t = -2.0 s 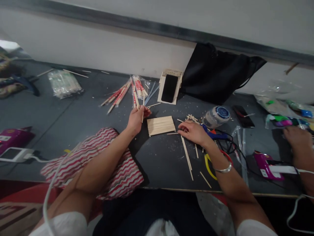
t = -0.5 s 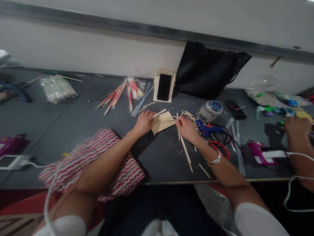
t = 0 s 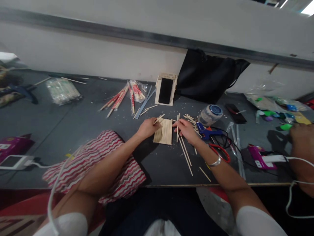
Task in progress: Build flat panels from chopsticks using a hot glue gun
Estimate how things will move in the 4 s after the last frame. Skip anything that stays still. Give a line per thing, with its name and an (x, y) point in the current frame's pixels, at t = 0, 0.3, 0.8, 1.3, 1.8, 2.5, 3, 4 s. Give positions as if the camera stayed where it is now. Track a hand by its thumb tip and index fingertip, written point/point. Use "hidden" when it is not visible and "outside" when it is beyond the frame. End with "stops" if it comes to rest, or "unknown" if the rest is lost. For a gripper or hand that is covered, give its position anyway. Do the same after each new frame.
flat chopstick panel: (163, 131) (162, 133) (163, 127) (164, 130) (164, 132) (166, 138) (167, 143) (167, 144)
cut wooden chopstick: (160, 119) (155, 116) (152, 116) (148, 115) (148, 116) (153, 117) (163, 123) (163, 123)
cut wooden chopstick: (158, 119) hidden hidden hidden (150, 121) (155, 118) (157, 121) (162, 128)
left hand: (160, 125)/(157, 126) (164, 126)/(157, 123) (161, 118)/(163, 119) (164, 120)/(167, 122) (167, 123)/(165, 123) (172, 129)/(172, 127) (175, 138)/(173, 135) (176, 139)/(173, 136)
right hand: (174, 121)/(174, 126) (172, 121)/(174, 124) (171, 127)/(174, 129) (176, 128)/(176, 130) (168, 132)/(174, 134) (171, 134)/(174, 134) (174, 131)/(175, 130) (172, 128)/(174, 130)

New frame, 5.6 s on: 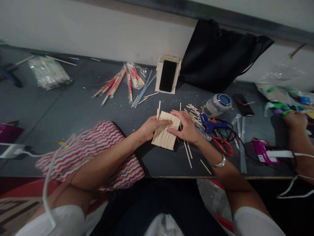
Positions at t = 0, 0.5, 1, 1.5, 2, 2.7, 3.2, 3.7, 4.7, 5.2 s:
flat chopstick panel: (166, 130) (166, 131) (165, 132) (165, 131) (165, 131) (163, 125) (161, 124) (161, 125) (161, 130) (161, 130)
blue hot glue gun: (211, 125) (211, 125) (211, 125) (211, 125) (211, 125) (211, 124) (211, 125) (230, 108) (202, 115) (202, 115)
cut wooden chopstick: (159, 110) (159, 110) (159, 111) (158, 110) (158, 110) (151, 106) (150, 105) (149, 104) (151, 106) (152, 106)
cut wooden chopstick: (158, 115) (158, 115) (157, 115) (157, 115) (156, 114) (150, 110) (149, 109) (149, 108) (151, 110) (151, 110)
left hand: (172, 123)/(171, 122) (173, 123)/(171, 122) (173, 124)/(171, 122) (172, 123)/(171, 121) (171, 123)/(170, 121) (168, 117)/(167, 116) (166, 115)/(166, 116) (165, 113)/(168, 115) (164, 117)/(167, 119) (164, 118)/(167, 119)
right hand: (166, 129)/(167, 113) (166, 129)/(167, 116) (166, 128)/(168, 117) (165, 130)/(167, 113) (166, 130)/(167, 114) (207, 129)/(208, 122) (215, 129)/(211, 118) (217, 115)/(213, 115) (197, 122)/(192, 126) (197, 121)/(193, 127)

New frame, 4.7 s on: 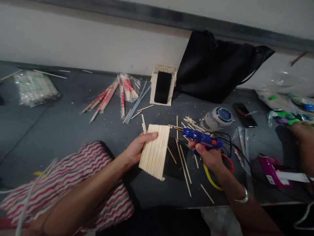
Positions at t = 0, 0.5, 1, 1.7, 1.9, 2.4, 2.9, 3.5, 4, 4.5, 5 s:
flat chopstick panel: (155, 151) (155, 152) (155, 152) (155, 152) (155, 152) (155, 152) (150, 135) (148, 130) (148, 130) (148, 131) (145, 128)
blue hot glue gun: (201, 138) (201, 138) (200, 138) (200, 138) (200, 138) (200, 138) (197, 148) (195, 149) (194, 149) (194, 149) (190, 151)
cut wooden chopstick: (144, 124) (145, 124) (145, 124) (144, 124) (144, 124) (144, 124) (133, 118) (129, 116) (129, 117) (129, 116) (124, 114)
left hand: (159, 136)/(163, 137) (158, 137)/(162, 138) (159, 137)/(163, 138) (159, 137)/(162, 138) (159, 137)/(162, 138) (159, 137)/(163, 137) (150, 123)/(156, 123) (146, 120)/(153, 117) (147, 120)/(154, 118) (147, 120)/(155, 118) (142, 116)/(147, 116)
right hand: (195, 144)/(190, 146) (195, 144)/(191, 147) (195, 144)/(191, 148) (195, 144)/(191, 148) (194, 143)/(191, 148) (195, 143)/(193, 149) (193, 155)/(192, 155) (190, 157)/(190, 153) (188, 158)/(187, 148) (186, 157)/(186, 149) (183, 158)/(191, 155)

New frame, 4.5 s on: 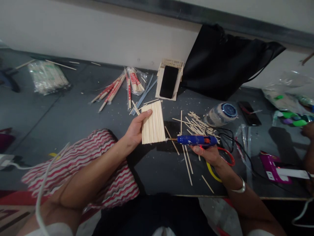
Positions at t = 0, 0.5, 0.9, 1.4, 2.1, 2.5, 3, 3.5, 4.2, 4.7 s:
flat chopstick panel: (153, 123) (150, 119) (149, 117) (149, 117) (163, 140) (163, 142) (161, 136) stops
blue hot glue gun: (197, 140) (193, 142) (209, 130) (211, 141) (216, 145) stops
cut wooden chopstick: (135, 108) (131, 105) (127, 103) (129, 104) (153, 115) (152, 112) (190, 134) (180, 141) stops
left hand: (153, 112)/(160, 111) (148, 108)/(152, 108) (147, 106)/(150, 105) (149, 106)/(152, 103) (169, 127)/(170, 129) (170, 131)/(171, 130) (166, 125)/(169, 125) (167, 126)/(168, 125) stops
right hand: (189, 148)/(189, 142) (187, 149)/(193, 147) (206, 134)/(207, 129) (212, 146)/(210, 132) (157, 107)/(164, 111) (148, 100)/(154, 106) (187, 120)/(189, 124) (178, 127)/(180, 131) (176, 127)/(179, 131) (175, 127)/(179, 131)

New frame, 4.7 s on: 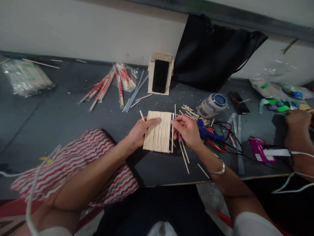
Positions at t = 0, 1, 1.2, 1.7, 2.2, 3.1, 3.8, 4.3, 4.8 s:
right hand: (169, 120)/(173, 124) (169, 120)/(173, 124) (169, 120)/(173, 124) (168, 119)/(173, 124) (168, 119)/(172, 124) (164, 123)/(169, 129) (164, 125)/(169, 129) (166, 122)/(170, 129) (163, 126)/(169, 130)

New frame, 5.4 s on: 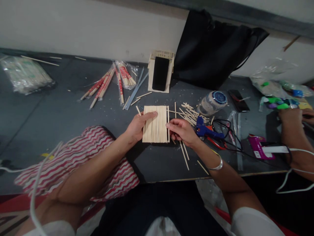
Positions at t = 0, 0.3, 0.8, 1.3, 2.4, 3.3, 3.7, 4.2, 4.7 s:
flat chopstick panel: (156, 124) (156, 124) (156, 124) (155, 124) (156, 124) (154, 124) (145, 130) (143, 127) (146, 128)
cut wooden chopstick: (168, 125) (168, 124) (168, 125) (168, 125) (168, 125) (166, 126) (154, 137) (151, 135) (151, 136)
cut wooden chopstick: (139, 111) (138, 110) (138, 111) (138, 111) (138, 111) (140, 109) (143, 109) (146, 110) (150, 111)
cut wooden chopstick: hidden hidden hidden hidden hidden hidden (169, 133) (167, 130) (172, 127)
left hand: (158, 114)/(158, 114) (158, 114)/(157, 113) (158, 114)/(157, 113) (159, 114)/(157, 114) (158, 114)/(157, 113) (158, 115)/(158, 114) (155, 116)/(153, 119) (147, 112)/(146, 113) (150, 112)/(152, 113)
right hand: (162, 125)/(169, 129) (162, 125)/(169, 129) (161, 125)/(168, 130) (162, 125)/(168, 130) (161, 126)/(167, 130) (162, 125)/(167, 131) (167, 119)/(168, 126) (166, 131)/(170, 134) (172, 128)/(174, 132)

